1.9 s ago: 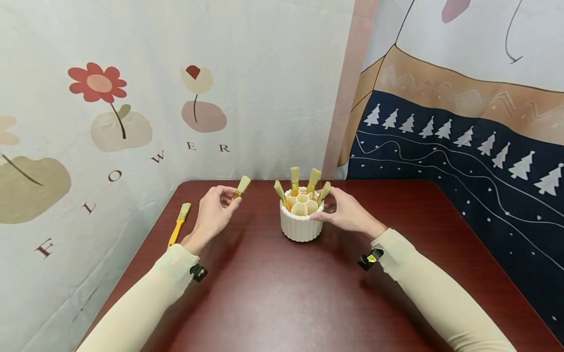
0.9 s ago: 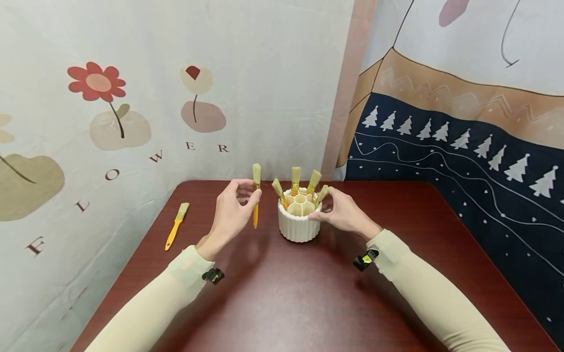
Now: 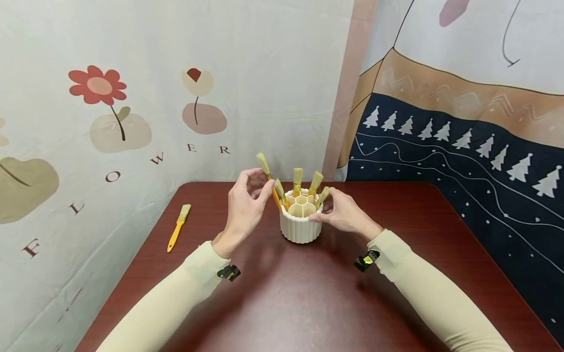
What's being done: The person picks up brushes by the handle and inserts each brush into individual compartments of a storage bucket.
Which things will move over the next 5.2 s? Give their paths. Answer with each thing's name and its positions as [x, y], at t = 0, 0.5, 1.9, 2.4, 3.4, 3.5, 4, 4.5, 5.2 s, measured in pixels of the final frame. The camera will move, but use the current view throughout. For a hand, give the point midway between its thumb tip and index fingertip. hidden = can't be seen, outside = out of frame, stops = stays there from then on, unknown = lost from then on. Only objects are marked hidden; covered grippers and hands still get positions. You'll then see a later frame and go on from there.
yellow-handled brush: [270, 180] [275, 180] [284, 199] [287, 204] [289, 205] [289, 205] [287, 205] [283, 200] [283, 200]
left hand: [261, 177] [265, 177] [277, 197] [278, 202] [280, 206] [280, 206] [277, 207] [262, 203] [226, 204]

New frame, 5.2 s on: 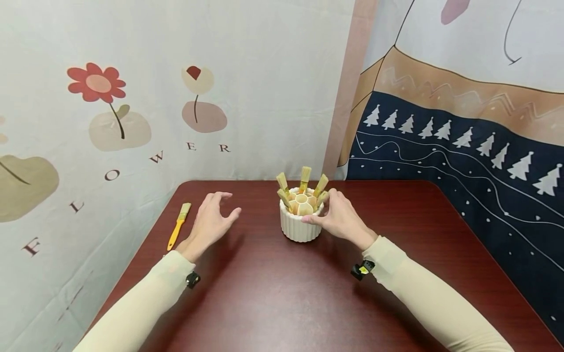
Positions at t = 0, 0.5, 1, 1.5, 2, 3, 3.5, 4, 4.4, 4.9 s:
yellow-handled brush: [179, 225] [178, 225] [178, 224] [185, 219] [189, 219] [194, 216] [200, 211] [209, 205] [219, 200] [232, 196]
left hand: [226, 203] [200, 204] [176, 216] [179, 218] [182, 221] [186, 217] [192, 212] [203, 204] [213, 198] [224, 194]
right hand: [305, 212] [305, 214] [309, 209] [311, 202] [308, 202] [306, 204] [307, 205] stops

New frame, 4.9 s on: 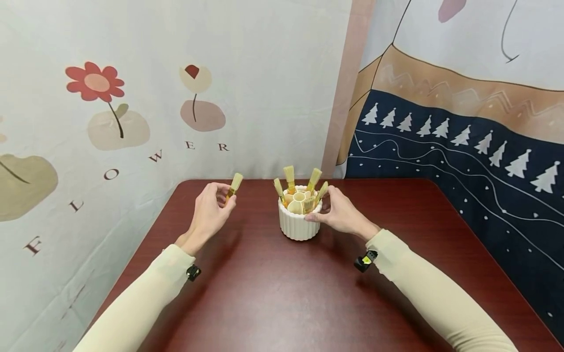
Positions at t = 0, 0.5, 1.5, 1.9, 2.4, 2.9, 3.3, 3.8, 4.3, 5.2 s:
yellow-handled brush: [230, 195] [239, 195] [260, 197] [267, 194] [270, 191] [271, 190] [277, 195] [282, 199] [285, 202] [289, 202]
left hand: [223, 193] [232, 194] [250, 194] [255, 193] [259, 191] [261, 190] [267, 195] [274, 200] [277, 202] [279, 204]

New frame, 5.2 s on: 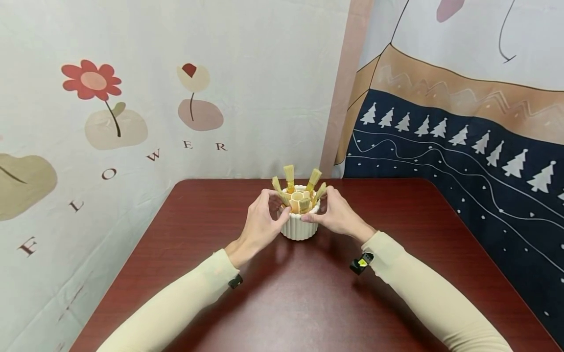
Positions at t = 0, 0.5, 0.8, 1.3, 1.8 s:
left hand: [277, 204] [276, 204] [274, 203] [271, 204] [265, 206]

